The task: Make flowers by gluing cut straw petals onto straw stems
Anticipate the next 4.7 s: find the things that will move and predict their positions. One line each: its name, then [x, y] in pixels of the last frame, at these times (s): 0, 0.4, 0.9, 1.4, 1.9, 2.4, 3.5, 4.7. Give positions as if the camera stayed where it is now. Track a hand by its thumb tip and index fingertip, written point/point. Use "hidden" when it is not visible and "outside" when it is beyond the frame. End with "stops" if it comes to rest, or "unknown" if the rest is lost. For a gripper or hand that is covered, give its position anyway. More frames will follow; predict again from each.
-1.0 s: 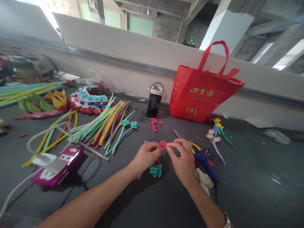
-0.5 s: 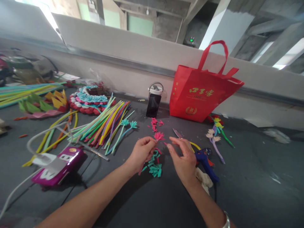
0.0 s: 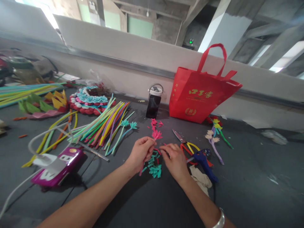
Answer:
pink straw flower with pink stem: [155, 138] [156, 138] [157, 139] [161, 143] [162, 146] [163, 147] [162, 141] [154, 134]
left hand: [156, 141]/[155, 145] [157, 142]/[156, 145] [157, 141]/[156, 146] [160, 147]/[158, 150] [161, 148]/[159, 152] [162, 151]/[160, 154] [162, 143]/[161, 148] [154, 137]/[154, 141]
right hand: [162, 151]/[159, 150] [162, 159]/[162, 163] [168, 149]/[165, 148] [170, 148]/[166, 147] [170, 148]/[167, 146] [170, 149]/[168, 148] [172, 146]/[172, 144] [163, 150]/[160, 150]

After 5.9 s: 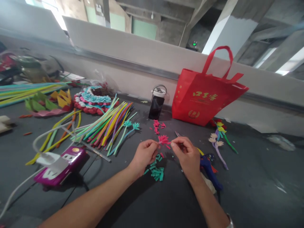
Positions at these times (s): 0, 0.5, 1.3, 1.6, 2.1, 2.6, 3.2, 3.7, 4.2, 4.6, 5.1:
pink straw flower with pink stem: [162, 141] [164, 143] [163, 146] [163, 146] [165, 144] [164, 141] [162, 139] [166, 143] [168, 145] [159, 135] [154, 133]
left hand: [159, 144]/[159, 148] [162, 146]/[162, 150] [163, 147]/[163, 151] [164, 147]/[162, 151] [162, 144]/[163, 149] [163, 144]/[163, 148] [161, 142]/[161, 146] [165, 144]/[164, 148] [167, 147]/[165, 151] [159, 139]/[160, 142] [155, 137]/[155, 140]
right hand: [174, 143]/[173, 144] [170, 145]/[169, 145] [169, 145]/[169, 146] [170, 145]/[169, 145] [176, 142]/[176, 135] [176, 141]/[174, 137] [174, 142]/[172, 139] [174, 142]/[171, 140] [174, 143]/[171, 140] [172, 143]/[169, 141] [176, 143]/[174, 142]

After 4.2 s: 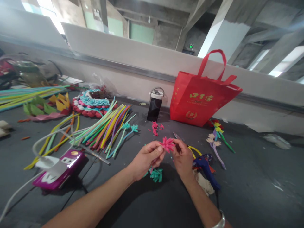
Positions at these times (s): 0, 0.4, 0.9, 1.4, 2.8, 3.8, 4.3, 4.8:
pink straw flower with pink stem: [166, 146] [157, 137] [152, 135] [158, 138] [159, 142] [162, 146] stops
left hand: [165, 148]/[163, 152] [157, 140]/[158, 143] [153, 138]/[153, 141] [157, 142]/[158, 145] [160, 144]/[159, 147] [163, 149]/[163, 151] [164, 150]/[164, 153] [165, 151]/[164, 153]
right hand: [172, 144]/[169, 141] [170, 144]/[168, 143] [174, 144]/[172, 143] [169, 148]/[167, 151] [174, 143]/[171, 141] [168, 145]/[167, 145] stops

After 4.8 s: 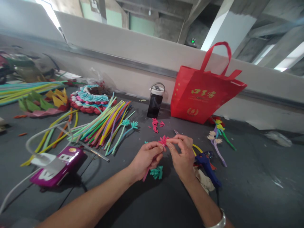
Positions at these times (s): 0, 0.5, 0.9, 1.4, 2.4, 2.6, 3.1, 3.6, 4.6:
pink straw flower with pink stem: [163, 143] [162, 143] [164, 141] [162, 139] [158, 138] [156, 137] [156, 139] [158, 138] [162, 144]
left hand: [165, 148]/[165, 151] [165, 147]/[164, 149] [165, 145]/[164, 147] [164, 142]/[162, 144] [161, 141]/[158, 140] [159, 141]/[155, 140] [158, 142]/[158, 140] [160, 142]/[160, 141] [166, 148]/[164, 150]
right hand: [169, 142]/[168, 143] [169, 142]/[167, 141] [169, 142]/[169, 137] [172, 142]/[174, 140] [166, 145]/[164, 143] [159, 148]/[156, 147] [157, 150]/[157, 156] [159, 149]/[157, 155] [167, 144]/[166, 147]

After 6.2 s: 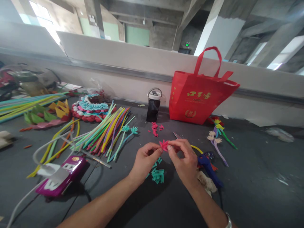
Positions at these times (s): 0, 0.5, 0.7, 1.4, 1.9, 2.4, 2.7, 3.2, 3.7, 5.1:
pink straw flower with pink stem: [163, 148] [163, 148] [163, 147] [163, 148] [161, 145] [160, 159] [176, 201] hidden outside outside
left hand: [164, 149]/[164, 152] [163, 150]/[164, 153] [163, 150]/[164, 153] [162, 150]/[163, 152] [159, 144]/[156, 150] [161, 156]/[158, 167] [178, 201]/[174, 215] unknown
right hand: [170, 147]/[168, 145] [170, 146]/[168, 148] [170, 146]/[168, 148] [169, 146]/[168, 148] [178, 143]/[174, 139] [187, 141]/[180, 138] [204, 199]/[191, 181] outside outside outside

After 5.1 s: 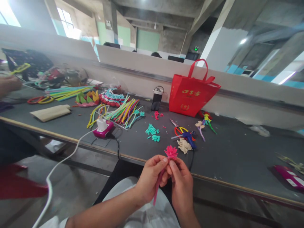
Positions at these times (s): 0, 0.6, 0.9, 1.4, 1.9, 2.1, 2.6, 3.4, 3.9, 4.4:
pink straw flower with pink stem: [169, 158] [172, 161] [175, 155] [168, 149] [175, 144] [172, 141] [166, 116] [168, 115] [168, 115] [167, 113]
pair of teal straw flowers: [135, 118] [135, 118] [135, 118] [135, 118] [135, 118] [135, 118] [137, 116] [156, 110] [163, 114] [164, 114]
left hand: [169, 158]/[168, 165] [170, 165]/[167, 171] [169, 170]/[166, 176] [165, 161]/[163, 169] [167, 165]/[163, 172] [164, 158]/[161, 164] [137, 119]/[136, 118] [160, 113]/[158, 118] [161, 116]/[161, 121] [161, 117]/[160, 123]
right hand: [173, 162]/[170, 159] [172, 160]/[170, 162] [176, 155]/[173, 156] [168, 159]/[163, 158] [172, 151]/[170, 156] [170, 145]/[169, 150] [164, 117]/[165, 120] [166, 115]/[165, 118] [164, 117]/[164, 119] [163, 118]/[163, 120]

